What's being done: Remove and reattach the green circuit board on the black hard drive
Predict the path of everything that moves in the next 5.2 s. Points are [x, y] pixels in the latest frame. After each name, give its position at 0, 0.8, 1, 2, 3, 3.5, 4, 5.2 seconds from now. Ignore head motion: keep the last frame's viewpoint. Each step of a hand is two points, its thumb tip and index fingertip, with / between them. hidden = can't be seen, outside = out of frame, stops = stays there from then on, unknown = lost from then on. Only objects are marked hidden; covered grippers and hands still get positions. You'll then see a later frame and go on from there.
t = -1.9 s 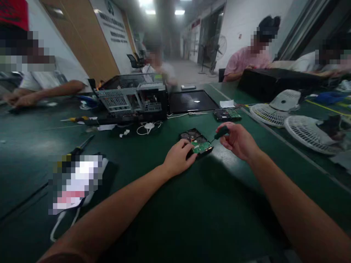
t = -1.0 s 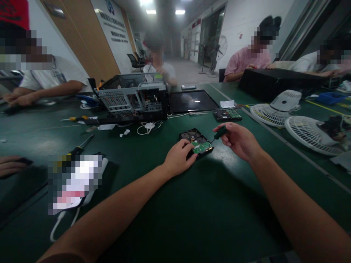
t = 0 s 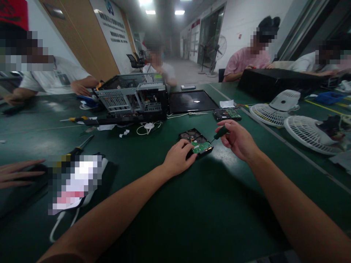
right hand: [225, 124]/[221, 124] [225, 125]/[219, 125] [224, 125]/[219, 126] [219, 128]/[218, 123] [220, 129]/[229, 118] [221, 128]/[231, 120] [221, 130]/[229, 122] [220, 130]/[223, 120]

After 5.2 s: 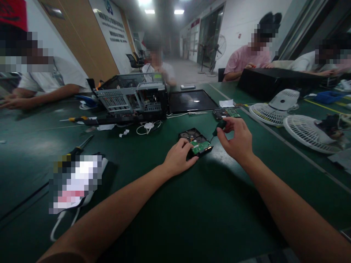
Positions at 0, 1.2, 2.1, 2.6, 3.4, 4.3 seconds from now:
black hard drive: [195, 142] [194, 140] [187, 139] [188, 140] [190, 138] [219, 136]
green circuit board: [201, 147] [197, 146] [186, 146] [187, 147] hidden hidden
dark green-handled screwdriver: [217, 130] [222, 138] [208, 152] [208, 155] [203, 161] [203, 161]
left hand: [197, 158]/[194, 147] [191, 155]/[190, 144] [195, 150]/[181, 134] [193, 153]/[183, 132] [192, 148]/[185, 128] [203, 148]/[208, 123]
right hand: [220, 130]/[223, 120] [219, 128]/[225, 123] [203, 145]/[206, 141] [203, 149]/[206, 145] [200, 145]/[204, 143] [231, 122]/[211, 132]

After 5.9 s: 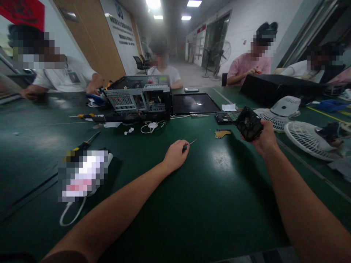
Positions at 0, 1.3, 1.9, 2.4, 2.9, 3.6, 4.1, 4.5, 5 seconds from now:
black hard drive: [249, 124] [186, 150] stops
green circuit board: [223, 134] [223, 134] [223, 134] [223, 134] [223, 134] [223, 134] [226, 124] [230, 114] [204, 131]
dark green-handled screwdriver: [186, 146] [171, 130] [167, 133] [167, 134] [168, 133] [168, 134] [167, 133] [167, 133] [172, 136]
left hand: [189, 146]/[191, 146] [178, 130]/[179, 130] [169, 135]/[170, 136] [169, 135]/[170, 137] [169, 135]/[170, 137] [169, 135]/[170, 137] [169, 135]/[170, 137] [169, 134]/[170, 136] [174, 144]/[172, 142]
right hand: [262, 120]/[249, 119] [222, 130]/[222, 132] unknown

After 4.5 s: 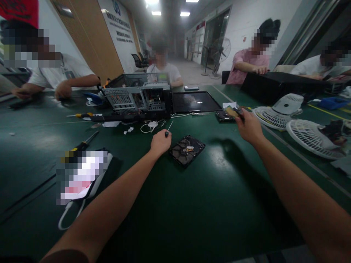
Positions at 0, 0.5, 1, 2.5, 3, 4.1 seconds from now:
green circuit board: [233, 113] [207, 131] [205, 137] [203, 144] [200, 146] [196, 147]
dark green-handled screwdriver: [167, 132] [173, 136] [172, 129] [189, 140] [189, 143] [188, 144]
left hand: [169, 133]/[171, 136] [175, 144]/[173, 141] [171, 134]/[173, 132] [198, 147]/[196, 147] [195, 151]/[194, 149] [194, 150]/[194, 148]
right hand: [235, 119]/[237, 109] [207, 134]/[206, 133] [210, 140]/[208, 141] [204, 144]/[203, 138] [201, 147]/[198, 141] [201, 147]/[201, 137]

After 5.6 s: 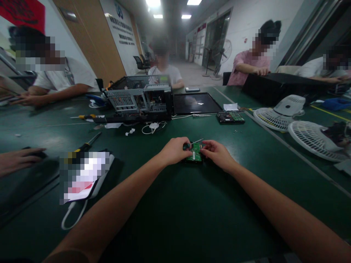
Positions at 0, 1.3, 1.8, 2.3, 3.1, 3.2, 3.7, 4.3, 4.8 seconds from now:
dark green-handled screwdriver: [189, 145] [215, 143] [249, 132] [238, 134] [239, 136] [240, 136] [242, 136] [236, 138] [235, 139]
left hand: [193, 153]/[191, 149] [207, 152]/[207, 141] [216, 145]/[220, 140] [203, 146]/[209, 143] [194, 162]/[191, 149] [193, 161]/[189, 147] [182, 147]/[177, 137] [188, 151]/[180, 141] [192, 171]/[198, 156]
right hand: [200, 150]/[200, 143] [213, 142]/[211, 134] [247, 133]/[249, 130] [237, 134]/[237, 132] [239, 136]/[241, 135] [240, 136]/[241, 134] [241, 138]/[242, 136] [234, 140]/[236, 138] [234, 140]/[234, 138]

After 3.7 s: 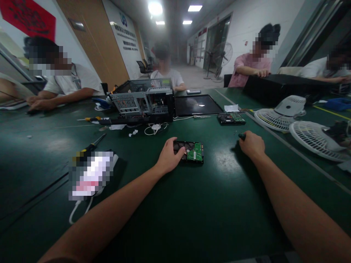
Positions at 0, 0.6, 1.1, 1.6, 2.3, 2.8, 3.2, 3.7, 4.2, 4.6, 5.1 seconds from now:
black hard drive: [188, 152] [192, 154] [193, 154] [193, 153] [197, 150] stops
dark green-handled screwdriver: [242, 137] [237, 139] [236, 140] [237, 138] [220, 142] [213, 147] [212, 148] [215, 145] [213, 148] [212, 148] [216, 141]
left hand: [183, 147]/[178, 137] [189, 151]/[181, 142] [193, 170]/[199, 155] [191, 168]/[198, 154] [204, 159]/[198, 141] [202, 165]/[200, 147] stops
right hand: [241, 139]/[243, 136] [234, 141]/[236, 139] [234, 140]/[235, 138] [234, 138]/[235, 138] [215, 144]/[215, 143] [207, 150]/[205, 150] [204, 152]/[204, 152] [206, 148]/[205, 149] [205, 153]/[205, 152] [205, 152]/[206, 153] [207, 145]/[208, 145]

